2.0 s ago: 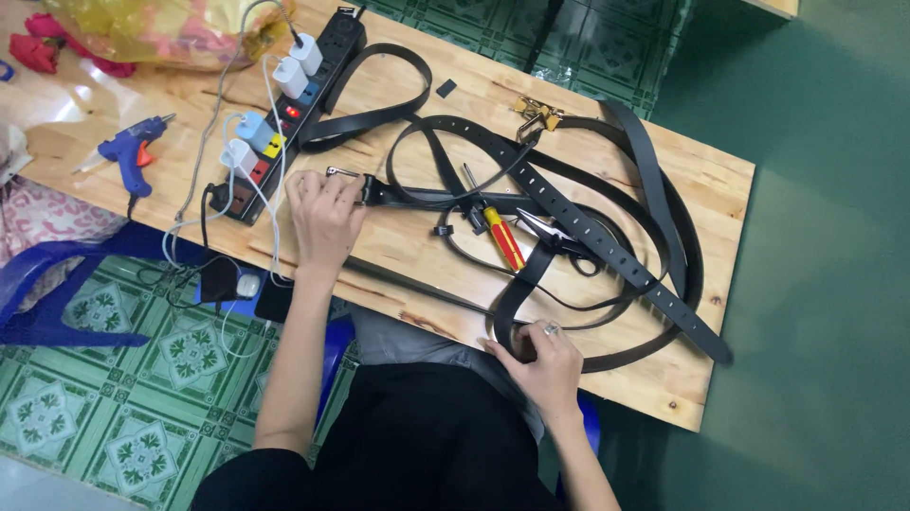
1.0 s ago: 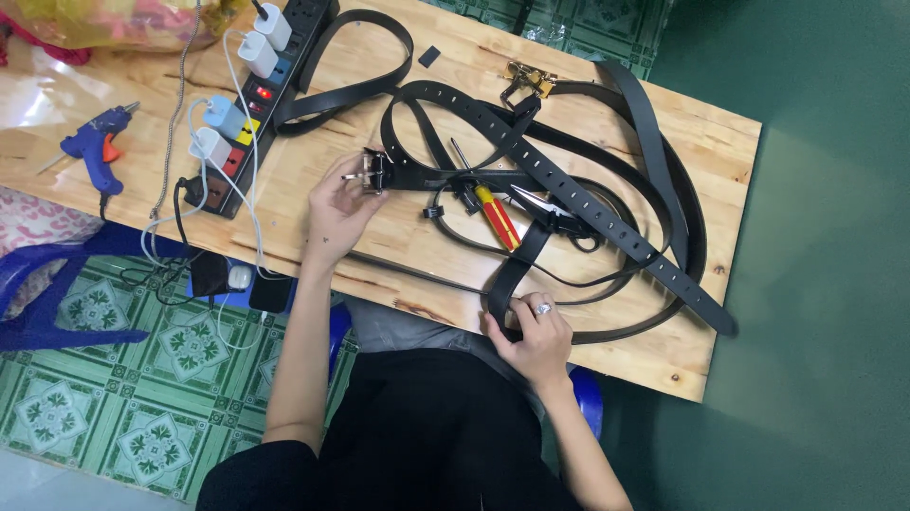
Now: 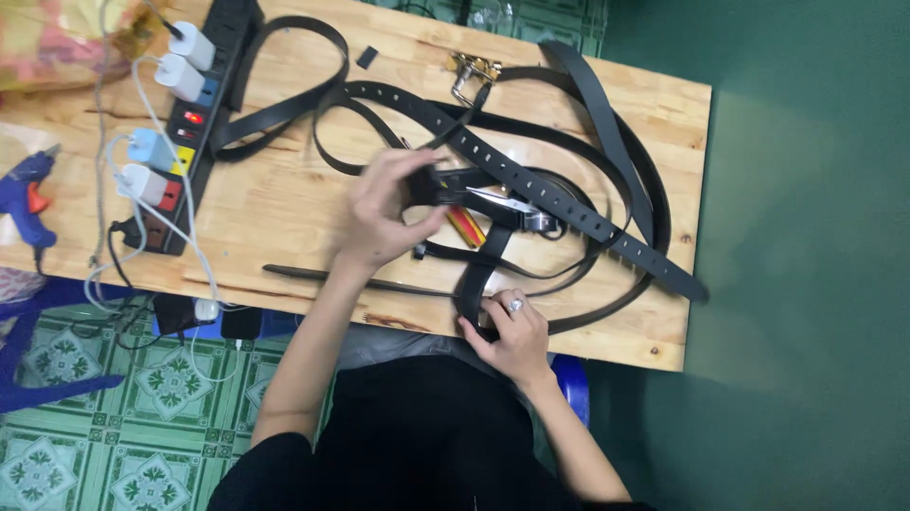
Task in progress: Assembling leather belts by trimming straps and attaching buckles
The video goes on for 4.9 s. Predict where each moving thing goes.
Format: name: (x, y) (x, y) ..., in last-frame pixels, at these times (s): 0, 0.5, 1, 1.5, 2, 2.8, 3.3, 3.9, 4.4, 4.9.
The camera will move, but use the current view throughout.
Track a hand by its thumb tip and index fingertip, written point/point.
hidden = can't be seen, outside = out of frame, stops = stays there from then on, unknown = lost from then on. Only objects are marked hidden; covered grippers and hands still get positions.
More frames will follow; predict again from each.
black belt with square silver buckle: (448, 185) (364, 188) (366, 186) (359, 190) (353, 190) (362, 181) stops
black belt with gold buckle: (597, 314) (596, 319) (602, 318) (621, 310) stops
wide black perforated belt: (519, 182) (519, 182) (519, 182) (519, 182) (519, 182) (519, 182) (497, 156) (500, 147) stops
red and yellow screwdriver: (464, 224) (464, 224) (464, 224) (464, 224) (464, 224) (464, 224) (464, 224) (464, 224) (434, 195) (456, 204)
left hand: (454, 205)/(433, 156) (316, 223)/(306, 181) (353, 243)/(344, 227) (293, 268)/(285, 265) (267, 240)/(270, 227) (283, 165)/(286, 153) (402, 149)/(426, 146) (397, 144)/(405, 144) (402, 181)/(404, 157) (391, 162)/(412, 142)
right hand: (462, 315)/(483, 312) (483, 307)/(493, 303) (484, 310)/(499, 312) (525, 336)/(534, 325) (518, 335)/(531, 325) (523, 350)/(526, 330) (519, 232)/(520, 229) (507, 231)/(506, 228) (424, 215)/(436, 203) (445, 213)/(448, 201)

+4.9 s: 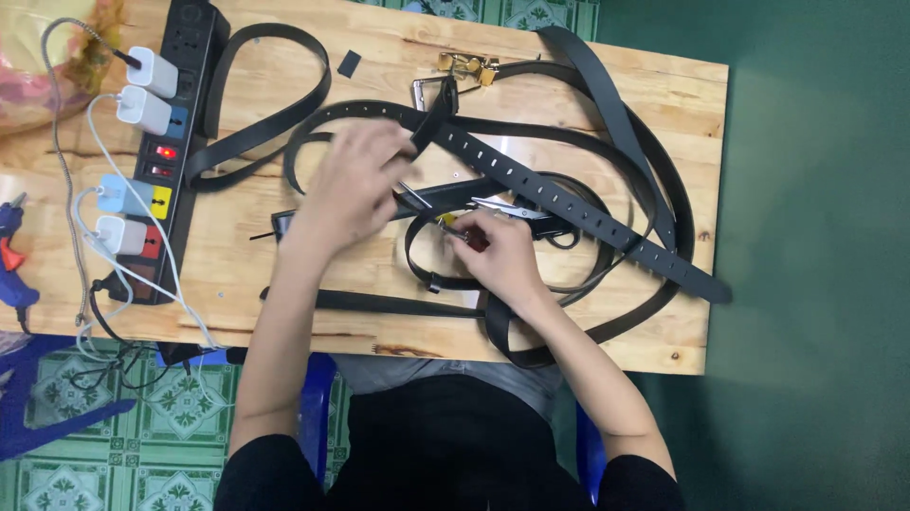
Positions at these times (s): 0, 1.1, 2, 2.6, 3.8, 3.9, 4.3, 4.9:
narrow black leather strap: (256, 135) (277, 122) (279, 151) (274, 153) (274, 155) (275, 153) stops
small silver buckle clasp: hidden (514, 189) (530, 200) (519, 211) (532, 198) (537, 194) (552, 188) (554, 187)
red and yellow screwdriver: (464, 231) (483, 247) stops
left hand: (390, 193)/(411, 171) (497, 190)/(500, 183) (506, 205)/(514, 191) (519, 216)/(521, 202) (517, 205)/(525, 185) (518, 204)/(525, 185) (496, 186)/(511, 170) (488, 177)/(502, 167)
right hand: (453, 240)/(455, 227) (519, 200)/(520, 179) (526, 216)/(536, 185) (515, 228)/(520, 196) (543, 200)/(544, 176) (552, 198)/(553, 173) (566, 191)/(565, 170) (566, 190)/(566, 167)

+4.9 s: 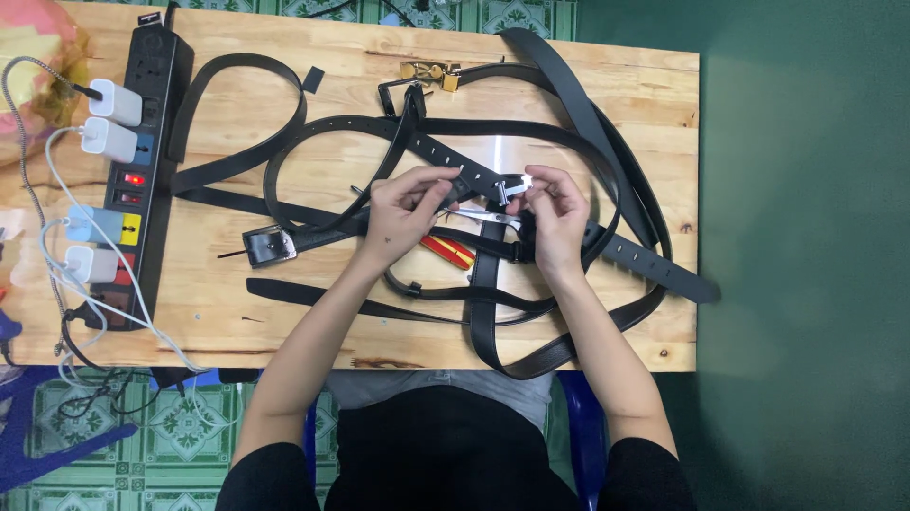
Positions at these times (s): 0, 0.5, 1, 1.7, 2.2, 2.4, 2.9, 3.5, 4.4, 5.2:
narrow black leather strap: (235, 165) (234, 166) (234, 165) (233, 164) (229, 164) (234, 167) (235, 165) (234, 172) (254, 174) (257, 159)
small silver buckle clasp: (516, 187) (518, 186) (543, 166) (548, 174) (543, 175) stops
left hand: (445, 182)/(457, 170) (466, 192)/(469, 173) (468, 214)/(453, 182) (454, 190)/(447, 185) (446, 188)/(454, 173) (455, 193)/(466, 186) (461, 201)/(469, 197) (467, 210)/(478, 208) (443, 189)/(455, 181) (449, 191)/(449, 199)
right hand: (530, 190)/(528, 166) (532, 188)/(531, 165) (554, 177)/(562, 156) (562, 178)/(558, 167) (560, 174)/(555, 161) (542, 173)/(540, 159) (520, 190)/(532, 205) (484, 210)/(476, 204) (486, 201)/(491, 181) (488, 204)/(515, 163)

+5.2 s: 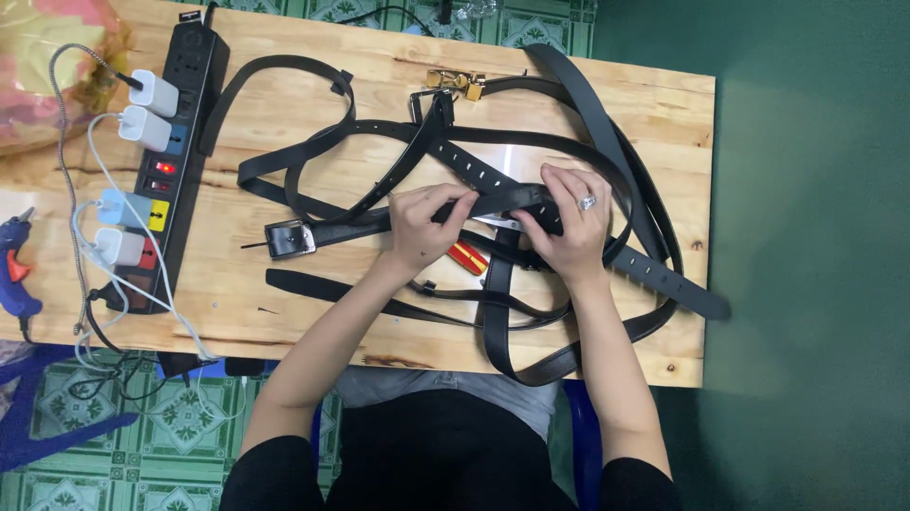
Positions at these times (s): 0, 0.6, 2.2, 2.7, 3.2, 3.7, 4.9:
left hand: (474, 193)/(474, 201) (498, 219)/(501, 195) outside outside outside outside outside
right hand: (511, 208)/(541, 170) (520, 214)/(524, 197) stops

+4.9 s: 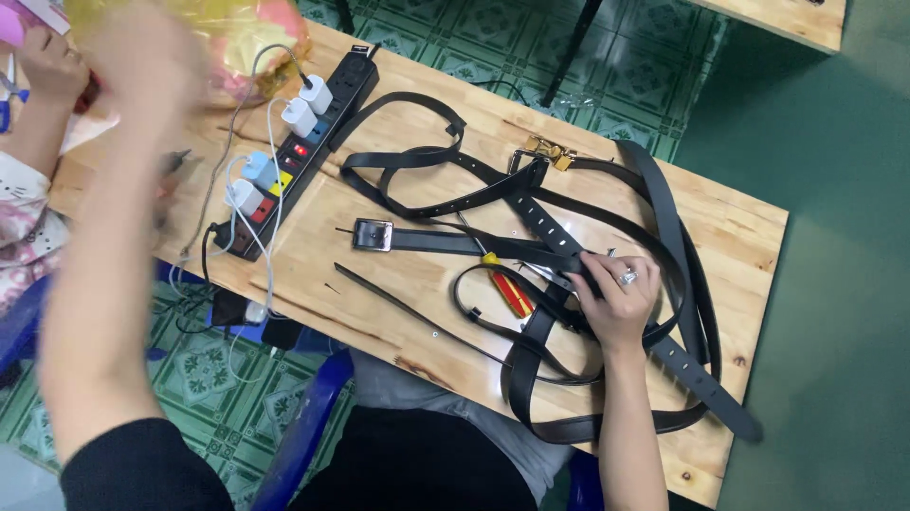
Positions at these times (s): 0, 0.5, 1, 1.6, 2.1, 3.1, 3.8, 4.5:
left hand: (208, 72)/(182, 68) (107, 264)/(101, 271) unknown
right hand: (571, 267)/(582, 255) (569, 265)/(581, 255) (573, 260)/(582, 250) (575, 260)/(584, 248) (558, 265)/(568, 251) stops

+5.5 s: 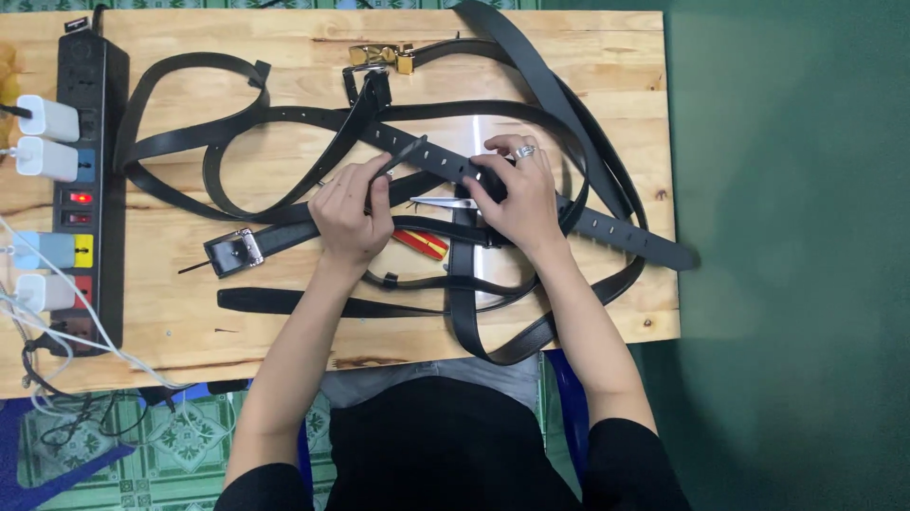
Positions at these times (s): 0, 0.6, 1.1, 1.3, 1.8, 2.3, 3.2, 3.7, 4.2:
narrow black leather strap: (196, 136) (181, 145) (185, 143) (183, 145) (204, 155) (205, 153) (190, 157) (180, 156) (170, 158)
left hand: (388, 175)/(394, 157) (376, 174)/(395, 159) (378, 175)/(399, 150) (386, 170)/(399, 144) (432, 200)/(428, 182) (434, 212)/(438, 206) (371, 186)/(374, 179) (389, 182)/(379, 188) (392, 183)/(384, 184)
right hand: (467, 178)/(473, 162) (472, 183)/(462, 192) (478, 179)/(459, 186) (493, 183)/(465, 183) (452, 202)/(445, 196) (437, 219)/(440, 213) (551, 142)/(546, 143) (537, 140)/(526, 134) (519, 146)/(511, 135)

